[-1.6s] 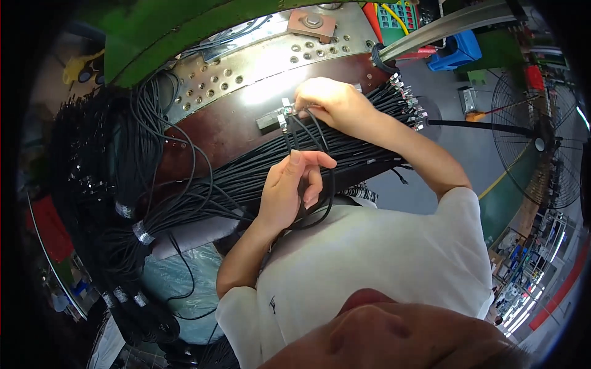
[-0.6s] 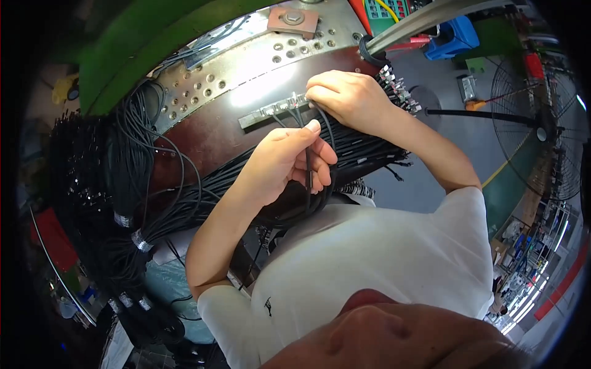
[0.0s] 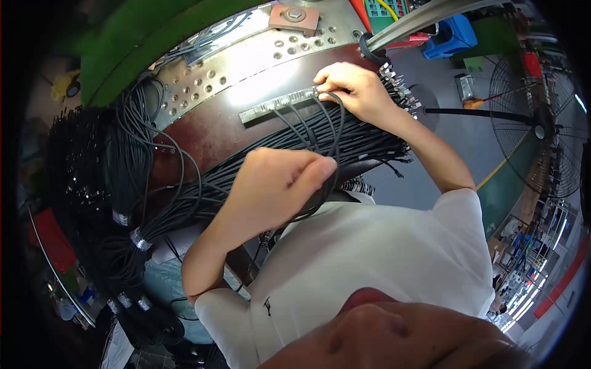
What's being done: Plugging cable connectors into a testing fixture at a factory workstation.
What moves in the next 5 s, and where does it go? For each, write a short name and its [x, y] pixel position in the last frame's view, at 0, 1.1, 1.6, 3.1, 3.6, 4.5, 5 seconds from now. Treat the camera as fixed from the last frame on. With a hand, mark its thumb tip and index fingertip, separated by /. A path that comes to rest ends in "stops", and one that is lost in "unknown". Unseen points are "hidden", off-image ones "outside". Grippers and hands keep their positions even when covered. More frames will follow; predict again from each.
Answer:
slotted metal fixture bar: hidden hidden [247, 72] [261, 79] stops
black plastic molding runner: hidden hidden [242, 80] [254, 88] stops
small bunch of black cables: [189, 48] [247, 45] [63, 218] hidden hidden hidden hidden
small bunch of black cables: [316, 138] [319, 147] [319, 147] [267, 90] [225, 121] stops
left hand: [318, 161]/[316, 170] [241, 20]/[254, 27] [53, 236]/[64, 232] [222, 43]/[209, 32] [199, 127]/[189, 107] [241, 219]/[231, 209] [266, 240]/[264, 226]
right hand: [328, 91]/[328, 83] [265, 6]/outside [273, 65]/[270, 52] [274, 28]/[267, 14] [336, 41]/[328, 23] [381, 163]/[376, 154] [430, 119]/[428, 110]

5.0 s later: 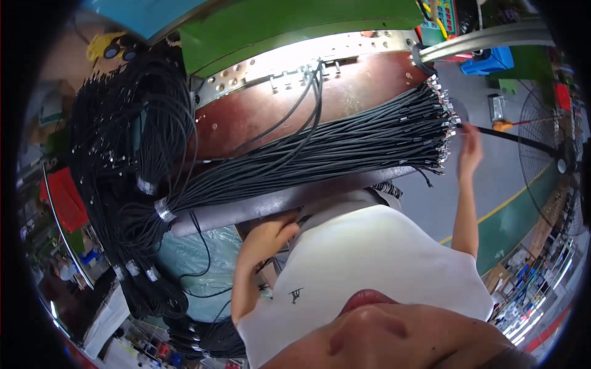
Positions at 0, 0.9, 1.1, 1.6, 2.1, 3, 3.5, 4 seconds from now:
slotted metal fixture bar: [303, 68] [303, 68] [303, 68] [303, 68] [303, 68] [346, 99] [347, 97] [354, 100]
black plastic molding runner: [305, 75] [365, 56] [463, 98] hidden hidden hidden hidden hidden
small bunch of black cables: hidden hidden hidden [431, 146] [342, 159] [344, 148] [318, 153] [322, 154]
left hand: [293, 227]/[292, 213] [239, 152]/[237, 144] [264, 163]/[262, 156] [440, 146]/[426, 158] [353, 160]/[369, 159] [347, 148]/[366, 155] [319, 150]/[339, 151] [321, 154]/[343, 163]
right hand: [465, 134]/[464, 125] [372, 58]/[373, 40] [453, 103]/[454, 85] [473, 103]/[464, 81] [470, 140]/[473, 134] [356, 117]/[346, 107] [340, 113]/[329, 112] [344, 109]/[333, 107]

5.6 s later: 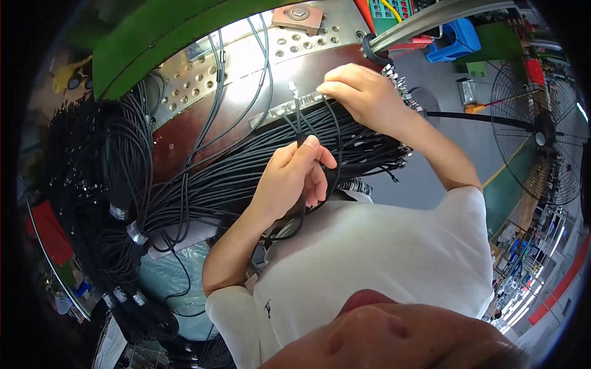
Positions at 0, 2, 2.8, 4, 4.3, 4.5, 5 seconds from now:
slotted metal fixture bar: [305, 102] [296, 104] [224, 34] hidden hidden hidden hidden
black plastic molding runner: hidden [220, 38] [261, 81] stops
small bunch of black cables: [233, 92] [242, 112] hidden hidden hidden hidden hidden
small bunch of black cables: [309, 138] [317, 153] [240, 90] [258, 102] stops
left hand: [313, 135]/[330, 165] [249, 87]/[250, 110] [251, 73]/[271, 90] [195, 60]/[183, 38] [249, 235]/[241, 223] [239, 229]/[230, 219] [236, 213]/[228, 203]
right hand: [333, 98]/[324, 90] [255, 45]/[241, 36] [236, 41]/[223, 40] [299, 26]/[294, 12] [418, 133]/[421, 123] [386, 155]/[384, 145] [397, 146]/[395, 133]

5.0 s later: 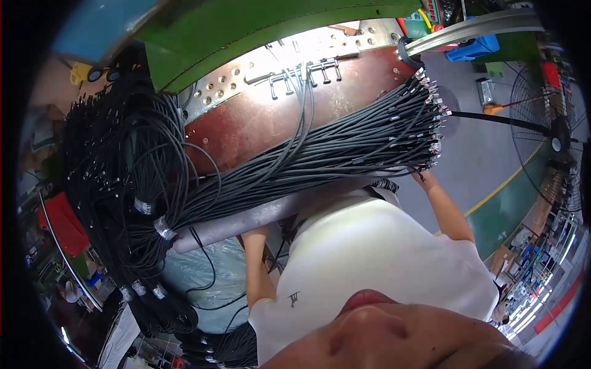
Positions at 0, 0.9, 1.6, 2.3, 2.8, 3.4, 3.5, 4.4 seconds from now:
slotted metal fixture bar: [301, 63] [301, 63] [287, 69] [343, 101] stops
black plastic molding runner: [305, 76] [343, 82] hidden hidden hidden hidden hidden hidden
small bunch of black cables: hidden hidden [335, 162] [360, 151] [318, 155] [307, 165] [309, 164] [328, 157]
left hand: [263, 207]/[255, 196] [258, 184]/[236, 152] [335, 178]/[320, 164] [371, 157]/[381, 148] [324, 155]/[344, 151] [312, 169]/[321, 154] [308, 164]/[335, 163] [330, 155]/[355, 160]
right hand: [423, 146]/[421, 134] [360, 82]/[361, 69] [300, 67]/[293, 50] [442, 90]/[416, 86] [367, 120]/[363, 98] [354, 113]/[349, 106] [343, 111]/[342, 104] [344, 115]/[342, 110]

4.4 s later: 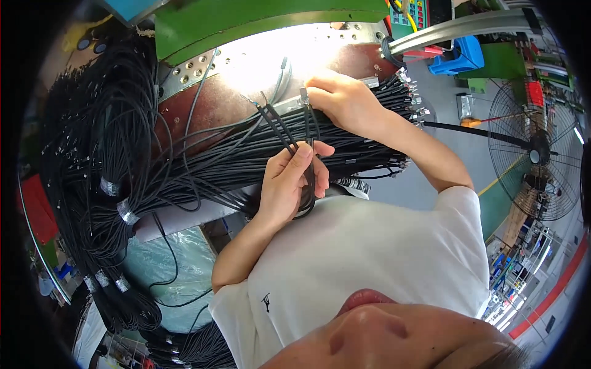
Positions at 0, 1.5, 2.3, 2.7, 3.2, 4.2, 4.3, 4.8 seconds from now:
slotted metal fixture bar: [319, 96] [324, 96] [332, 93] [323, 96] [326, 94] [326, 94] [325, 99] hidden
small bunch of black cables: [279, 85] [279, 85] [279, 85] [277, 58] [277, 50] [67, 186] hidden hidden
small bunch of black cables: [300, 148] [338, 140] [348, 140] [342, 139] [343, 139] [343, 139] [343, 145] [253, 58]
left hand: [303, 142]/[328, 150] [310, 122]/[342, 129] [280, 111]/[284, 95] [253, 15]/[280, 19] [267, 15]/[290, 26] [61, 191]/[65, 202] [112, 152]/[130, 144] [238, 1]/[251, 8]
right hand: [320, 107]/[319, 101] [350, 93]/[350, 87] [358, 92]/[356, 85] [356, 92]/[357, 86] outside [328, 71]/[321, 48] [335, 102]/[328, 90] outside

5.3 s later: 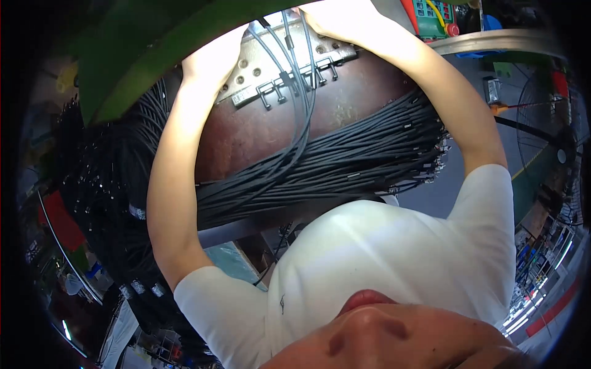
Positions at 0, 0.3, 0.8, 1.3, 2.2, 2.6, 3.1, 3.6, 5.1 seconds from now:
slotted metal fixture bar: [294, 77] [294, 77] [294, 77] [294, 77] [294, 77] [294, 77] [294, 77] [294, 77] [341, 106]
black plastic molding runner: [297, 82] [297, 82] [297, 82] [297, 82] [297, 82] [297, 82] [326, 62] [463, 78] hidden
small bunch of black cables: hidden hidden hidden hidden hidden hidden hidden [381, 153] [319, 171]
left hand: [240, 25]/[245, 6] [247, 20]/[239, 3] [244, 24]/[223, 9] [269, 225]/[260, 217] [266, 213]/[260, 203] [380, 203]/[382, 150] [217, 171]/[214, 163] [377, 167]/[358, 155] [319, 178]/[340, 173]
right hand: [299, 7]/[293, 4] [298, 2]/outside [301, 4]/outside [445, 142]/[444, 133] [423, 149]/[423, 136] [348, 78]/[344, 46] [334, 55]/[330, 44] [475, 90]/[477, 87] [325, 118]/[323, 112]

